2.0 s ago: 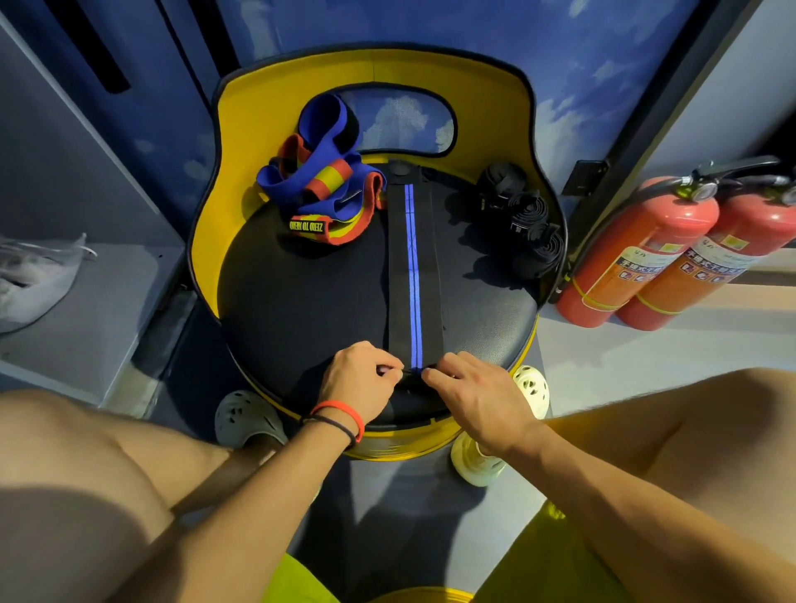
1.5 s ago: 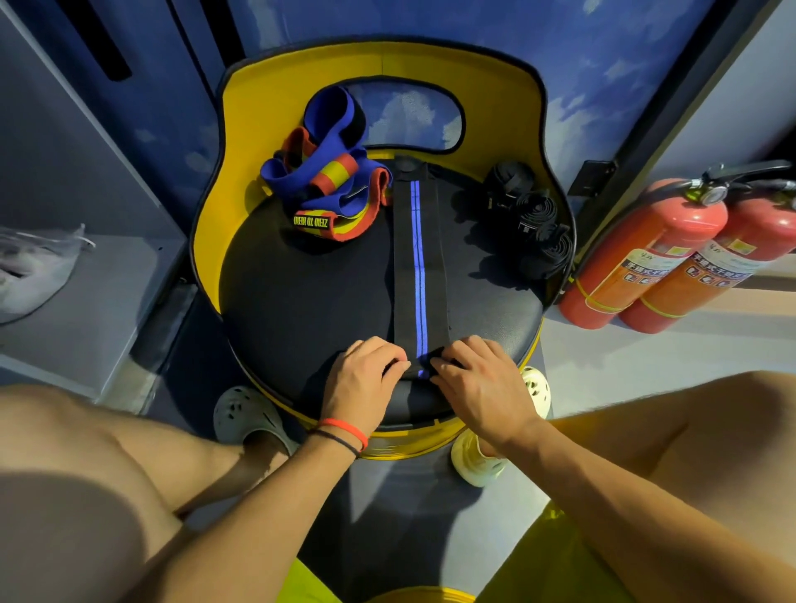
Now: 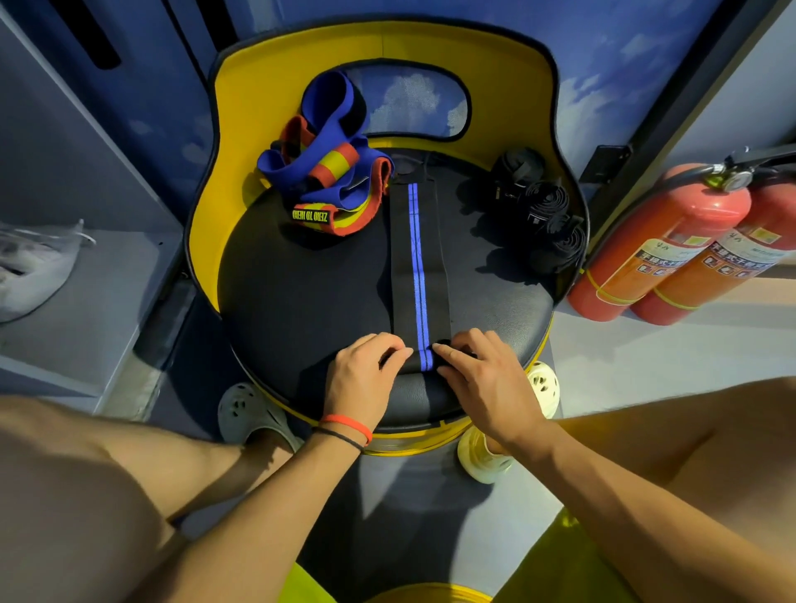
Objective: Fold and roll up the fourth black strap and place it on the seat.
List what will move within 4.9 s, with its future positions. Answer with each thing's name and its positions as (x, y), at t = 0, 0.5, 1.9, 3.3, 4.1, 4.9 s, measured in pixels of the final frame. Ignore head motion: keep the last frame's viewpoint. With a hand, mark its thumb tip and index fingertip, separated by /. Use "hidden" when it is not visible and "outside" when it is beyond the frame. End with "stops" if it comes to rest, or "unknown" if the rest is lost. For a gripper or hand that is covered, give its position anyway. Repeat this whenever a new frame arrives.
black strap with blue stripes: (419, 276) (420, 283) (413, 296) (410, 279) (407, 293) (404, 290)
left hand: (408, 350)/(403, 353) (403, 357)/(395, 354) (400, 349)/(393, 367) (390, 325)/(388, 314) (391, 338)/(389, 329) (396, 312)/(385, 327)
right hand: (445, 364)/(441, 342) (439, 358)/(445, 353) (440, 348)/(452, 347) (433, 323)/(448, 312) (434, 332)/(444, 324) (420, 347)/(426, 322)

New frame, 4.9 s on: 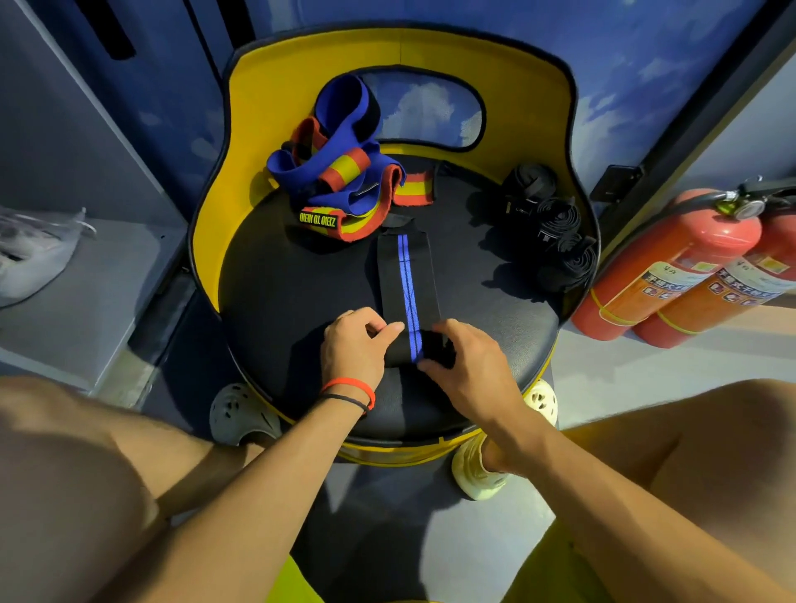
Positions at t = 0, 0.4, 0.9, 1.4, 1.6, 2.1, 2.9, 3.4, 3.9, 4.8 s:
black strap with blue stripes: (409, 301) (414, 315) (405, 324) (403, 321) (400, 318) (403, 341) (402, 327) (418, 349) (414, 347) (418, 338)
left hand: (400, 322)/(388, 338) (401, 363)/(386, 340) (396, 355)/(387, 359) (393, 329)/(383, 333) (388, 319)/(386, 336) (399, 356)/(384, 339) (386, 318)/(386, 331) (405, 371)/(398, 341) (411, 337)/(395, 343) (425, 329)/(413, 330)
right hand: (423, 360)/(430, 335) (419, 373)/(426, 343) (418, 354)/(430, 360) (424, 381)/(431, 340) (424, 370)/(425, 332) (423, 378)/(438, 353) (423, 365)/(422, 326) (429, 363)/(429, 364) (428, 361)/(432, 340) (434, 327)/(437, 327)

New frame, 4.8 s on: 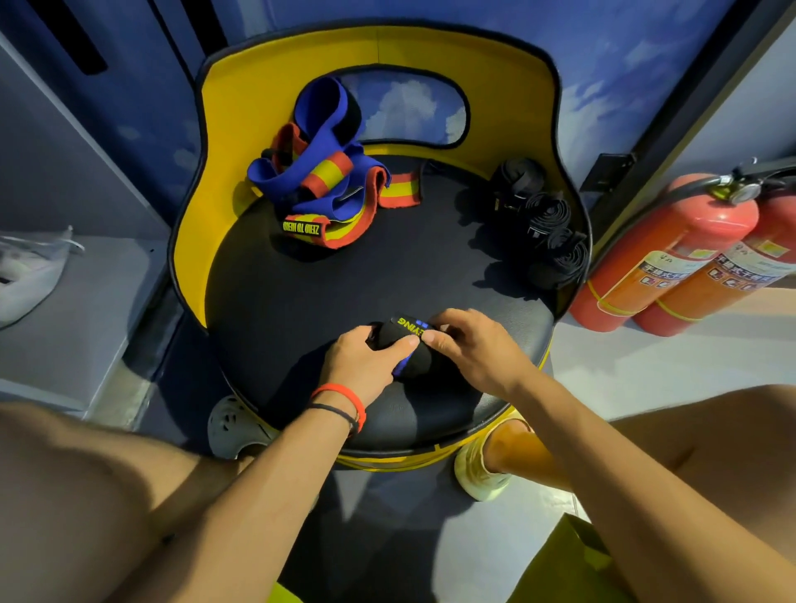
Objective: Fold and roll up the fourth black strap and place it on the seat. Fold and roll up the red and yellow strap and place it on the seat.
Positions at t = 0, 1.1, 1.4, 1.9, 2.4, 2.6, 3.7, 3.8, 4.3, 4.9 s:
black strap with blue stripes: (408, 346) (433, 300) (450, 211) (478, 152) (494, 148) (492, 149) (484, 150) stops
red and yellow strap: (354, 225) (354, 225) (354, 225) (354, 225) (354, 225) (354, 225) (361, 215) (360, 217) (386, 246) (402, 282)
red and yellow strap: (326, 174) (326, 174) (326, 174) (326, 174) (326, 174) (326, 174) (326, 174) (336, 182) (279, 177) (284, 196)
bunch of blue straps: (317, 150) (317, 150) (317, 150) (317, 150) (317, 150) (317, 150) (333, 157) (338, 159) (314, 173) (316, 181)
left hand: (416, 335)/(404, 337) (440, 326)/(435, 277) (459, 239)/(448, 194) (482, 174)/(473, 138) (489, 169)/(484, 133) (484, 172)/(481, 135) (334, 208)/(317, 194) (331, 206)/(319, 190) (252, 179)/(236, 193) (274, 200)/(264, 188)
right hand: (425, 333)/(429, 332) (458, 319)/(443, 289) (470, 235)/(467, 207) (494, 204)/(498, 169) (499, 194)/(500, 165) (498, 194)/(498, 171) (362, 199)/(377, 209) (362, 190)/(370, 201) (405, 224)/(396, 227) (424, 262)/(420, 265)

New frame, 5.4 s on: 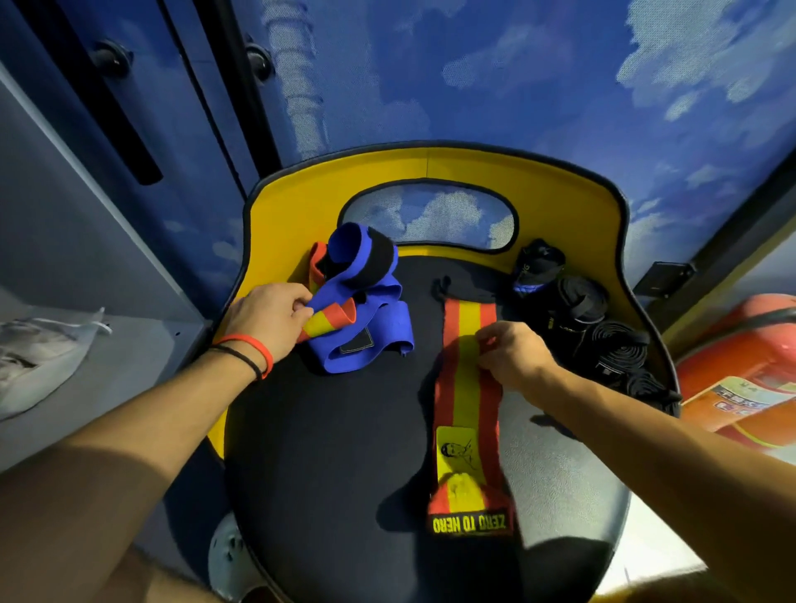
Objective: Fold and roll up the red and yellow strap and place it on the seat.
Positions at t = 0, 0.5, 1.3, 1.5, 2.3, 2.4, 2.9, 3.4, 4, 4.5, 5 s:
red and yellow strap: (323, 321) (318, 336) (347, 313) (376, 292) (342, 374) (331, 386) (334, 401) (305, 420) (302, 415) (298, 356) (325, 381)
bunch of blue straps: (358, 298) (349, 287) (356, 273) (363, 269) (391, 304) (393, 303) (380, 305) (381, 314) (370, 320) (368, 318) (343, 269)
left hand: (310, 306)/(310, 301) (307, 286)/(307, 286) (340, 318)/(346, 302) (338, 295)/(335, 260) (354, 325)/(353, 307) (360, 337)/(357, 318) (350, 367)/(363, 342) (318, 403)/(338, 382) (345, 338)/(331, 375) (322, 303)/(315, 305) (339, 325)/(338, 334)
right hand: (483, 358)/(475, 337) (439, 331)/(441, 313) (357, 344)/(357, 307) (389, 310)/(407, 313) (425, 364)/(404, 349) (409, 338)/(416, 318) (381, 326)/(392, 296) (390, 291)/(392, 269) (371, 339)/(373, 293) (384, 297)/(386, 278) (345, 281)/(336, 315)

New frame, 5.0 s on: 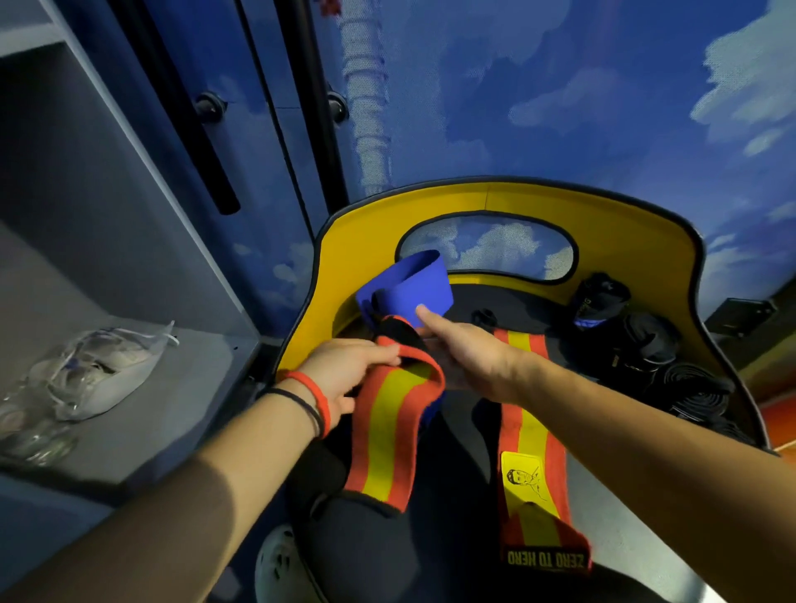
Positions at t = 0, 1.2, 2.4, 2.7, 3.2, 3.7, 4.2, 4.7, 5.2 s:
red and yellow strap: (532, 445) (532, 445) (532, 445) (532, 445) (532, 445) (532, 445) (532, 445) (532, 445) (576, 527)
red and yellow strap: (392, 410) (492, 401) (471, 425) (474, 422) (496, 421) (531, 376) (483, 438) (439, 516) outside
bunch of blue straps: (405, 298) (416, 316) (391, 313) (388, 312) (378, 313) (379, 334) (350, 351) stops
left hand: (404, 354)/(404, 364) (424, 387)/(429, 367) (349, 327)/(358, 333) (344, 327)/(355, 332) (329, 350)/(334, 350) (347, 339)/(368, 335) (441, 342)/(448, 326) (400, 433)/(402, 400) (420, 562)/(420, 518)
right hand: (410, 312)/(397, 343) (499, 369)/(523, 348) (503, 426)/(517, 420) (499, 429)/(515, 414) (533, 415)/(550, 398) (560, 367)/(517, 349) (513, 499)/(500, 468) (587, 508)/(584, 523) (541, 561)/(594, 588)

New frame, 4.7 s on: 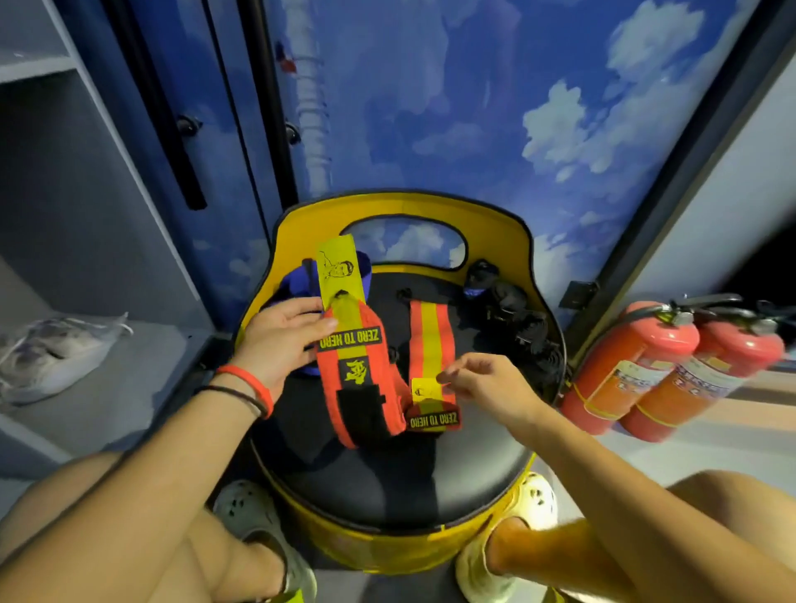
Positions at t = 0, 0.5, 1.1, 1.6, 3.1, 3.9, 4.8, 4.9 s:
red and yellow strap: (432, 361) (436, 374) (473, 389) (424, 387) (413, 347) (403, 385) (413, 371) (415, 368)
red and yellow strap: (358, 373) (362, 421) (365, 390) (376, 325) (378, 402) (388, 397) (409, 379) (411, 376)
left hand: (335, 323)/(337, 306) (345, 384)/(346, 366) (345, 340)/(339, 318) (383, 311)/(384, 290) (387, 254)/(397, 231) (371, 265)/(367, 268) (392, 309)/(399, 305) (390, 303)/(396, 301)
right hand: (451, 379)/(447, 385) (427, 421)/(459, 434) (476, 350)/(473, 337) (444, 307)/(424, 308) (425, 262)/(421, 248) (424, 291)/(422, 322) (424, 314)/(430, 308) (421, 318)/(424, 305)

